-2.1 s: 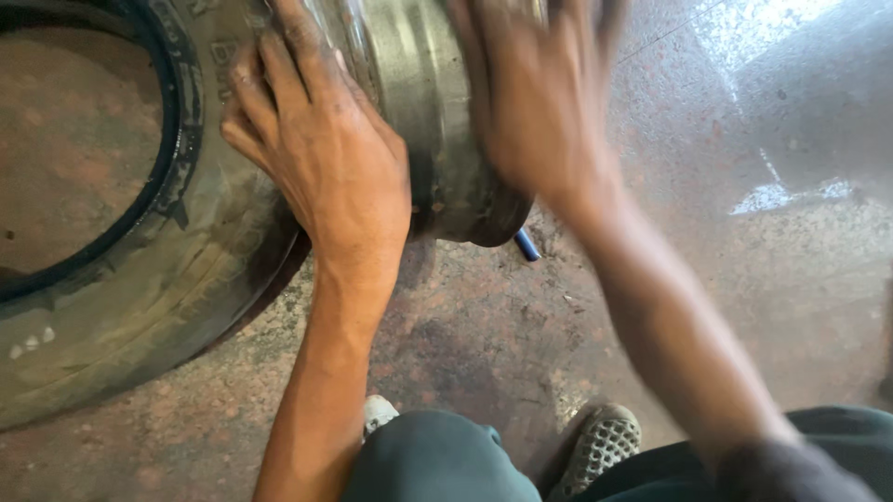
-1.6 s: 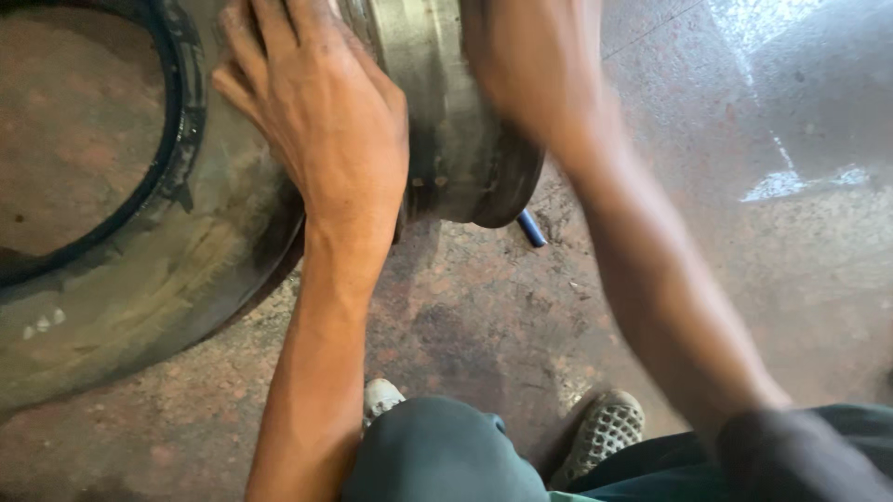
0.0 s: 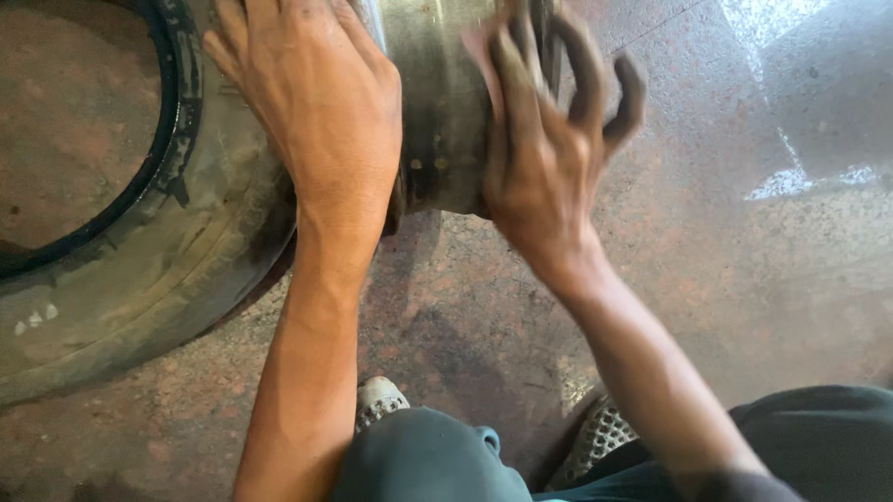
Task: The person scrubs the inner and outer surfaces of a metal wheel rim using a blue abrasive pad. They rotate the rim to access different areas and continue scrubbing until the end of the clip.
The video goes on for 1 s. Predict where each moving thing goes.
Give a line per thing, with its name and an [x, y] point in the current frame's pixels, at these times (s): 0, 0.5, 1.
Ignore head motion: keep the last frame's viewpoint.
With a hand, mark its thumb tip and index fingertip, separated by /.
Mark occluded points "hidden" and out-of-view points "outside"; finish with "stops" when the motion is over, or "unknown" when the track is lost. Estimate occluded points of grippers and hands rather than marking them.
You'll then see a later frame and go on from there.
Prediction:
metal wheel rim: [444, 81] [446, 65] [439, 44]
abrasive pad: [486, 49] [554, 8] outside
left hand: outside outside [371, 116]/[311, 47]

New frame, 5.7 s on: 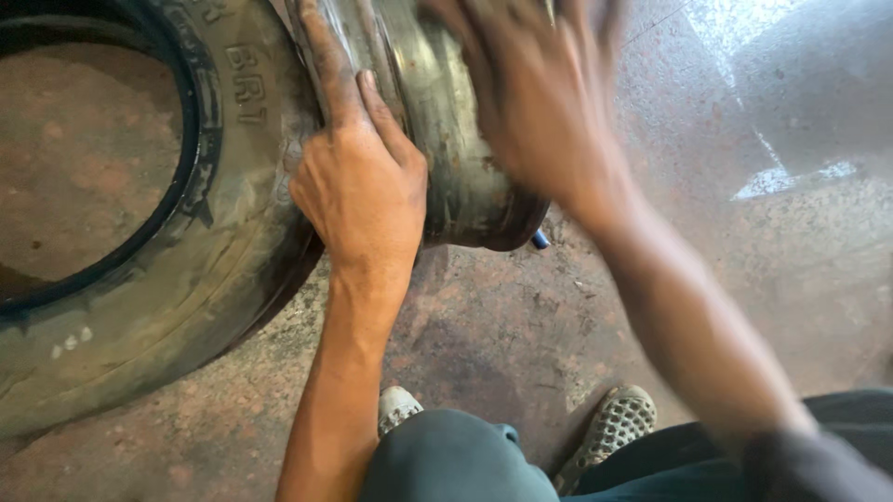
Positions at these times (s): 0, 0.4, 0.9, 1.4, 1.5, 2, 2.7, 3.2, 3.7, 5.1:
metal wheel rim: [440, 98] [443, 85] [447, 85] [441, 90] [445, 76] [451, 92] [443, 86] [432, 81] [435, 126] [441, 139]
abrasive pad: hidden [488, 87] [494, 96] [469, 15] [488, 128] [482, 38] [481, 55] [478, 59] [474, 64] hidden
left hand: [372, 83]/[296, 12] [343, 37]/outside [353, 10]/outside outside/[336, 10] outside outside/[341, 8] outside [372, 145]/[306, 97] [371, 137]/[300, 85] [393, 152]/[336, 101]
right hand: [477, 49]/[453, 10] [497, 106]/[496, 51] [498, 100]/[499, 49] [491, 70]/[479, 22] [492, 157]/[500, 110] [499, 77]/[485, 22] [499, 73]/[484, 30] unknown

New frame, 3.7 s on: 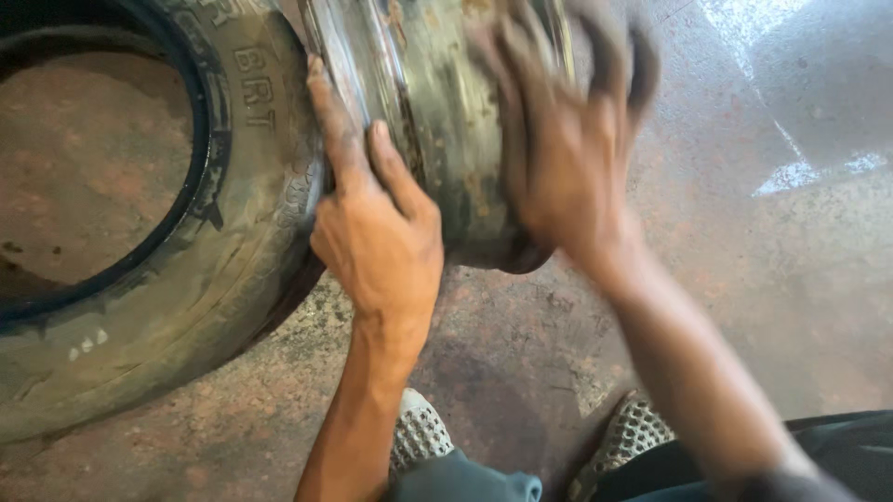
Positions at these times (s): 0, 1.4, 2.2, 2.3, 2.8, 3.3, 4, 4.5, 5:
metal wheel rim: [444, 112] [450, 125] [453, 89] [456, 75] [454, 112] [460, 108] [462, 89] [462, 77] [449, 81]
abrasive pad: [486, 45] hidden [512, 109] [507, 112] hidden hidden hidden hidden [497, 104]
left hand: [376, 123]/[302, 68] [400, 139]/[340, 84] [400, 127]/[345, 76] [401, 129]/[344, 76] [398, 115]/[340, 63] [385, 46]/outside outside outside [345, 2]/outside

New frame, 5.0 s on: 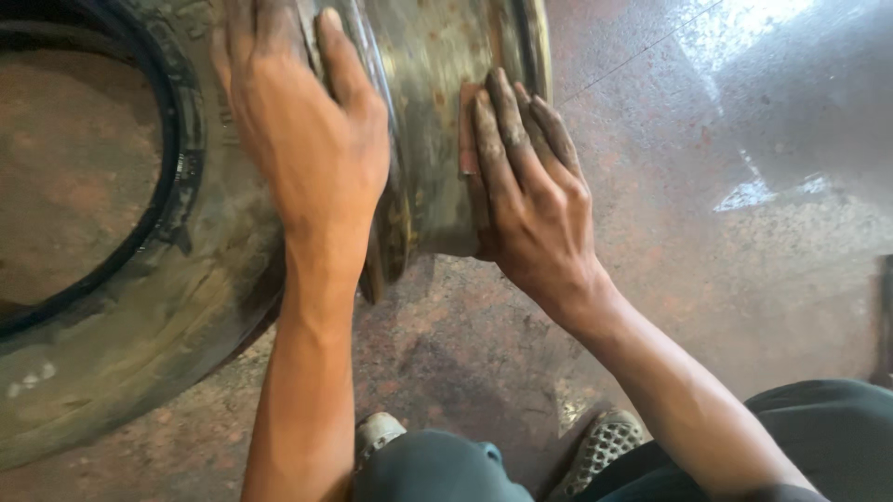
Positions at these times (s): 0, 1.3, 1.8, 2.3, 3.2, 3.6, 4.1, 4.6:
metal wheel rim: [426, 105] hidden [429, 131] [406, 106] [430, 106] [421, 99] stops
abrasive pad: [473, 128] hidden hidden hidden [464, 45] [457, 51] [470, 99] hidden
right hand: [470, 142]/[476, 75] [481, 81]/outside unknown

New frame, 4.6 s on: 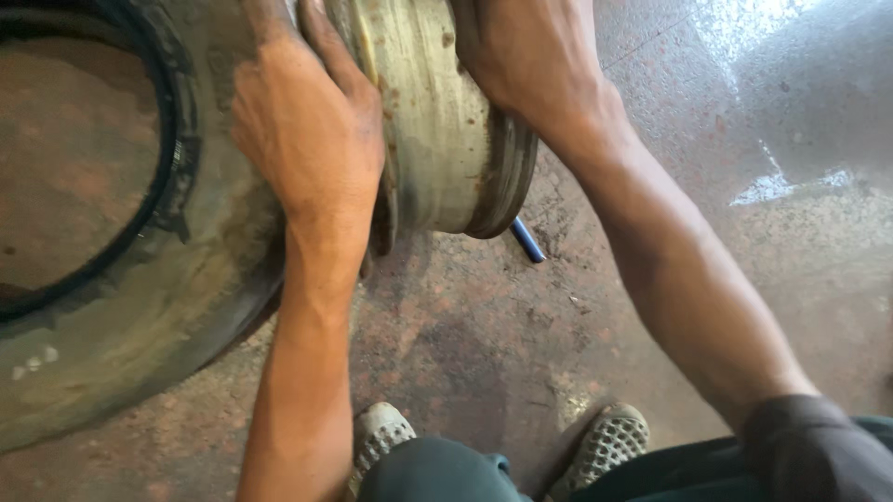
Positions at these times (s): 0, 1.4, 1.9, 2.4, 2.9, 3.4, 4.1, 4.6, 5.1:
metal wheel rim: [426, 91] [426, 77] [427, 83] [405, 98] [410, 110] [418, 97] [427, 92] [429, 104] [433, 108]
abrasive pad: hidden [481, 60] [482, 91] [473, 68] [492, 108] [482, 95] [499, 77] [504, 71] [509, 65]
left hand: [318, 6]/outside outside outside [347, 138]/[297, 121] [337, 112]/[284, 95] [343, 96]/[290, 82] [332, 76]/[280, 53] [334, 69]/[281, 50] [334, 66]/[293, 40]
right hand: outside [501, 99]/[503, 45] [506, 101]/[495, 50] [483, 120]/[490, 70] [506, 125]/[503, 71] [481, 103]/[493, 50] [513, 100]/[500, 51] [517, 82]/[497, 38] [528, 86]/[513, 44]

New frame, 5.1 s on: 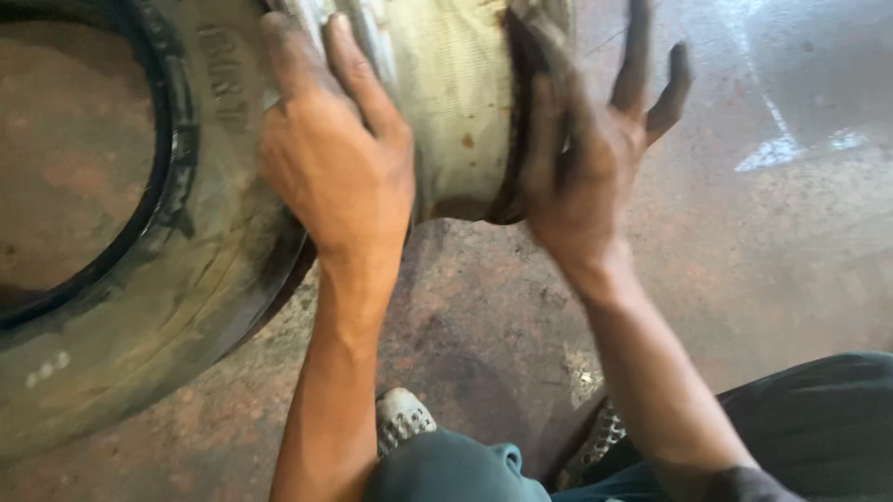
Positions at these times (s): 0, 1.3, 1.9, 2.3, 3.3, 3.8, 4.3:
metal wheel rim: [440, 81] [446, 73] [433, 59] [422, 48] [419, 49] [422, 47] [426, 46]
abrasive pad: [519, 35] [494, 38] [483, 55] [474, 69] [484, 64] [490, 61] [640, 24]
left hand: [338, 36]/[294, 10] outside unknown
right hand: [538, 57]/[523, 12] [522, 40]/outside [512, 87]/[510, 37] [492, 66]/[485, 2] unknown

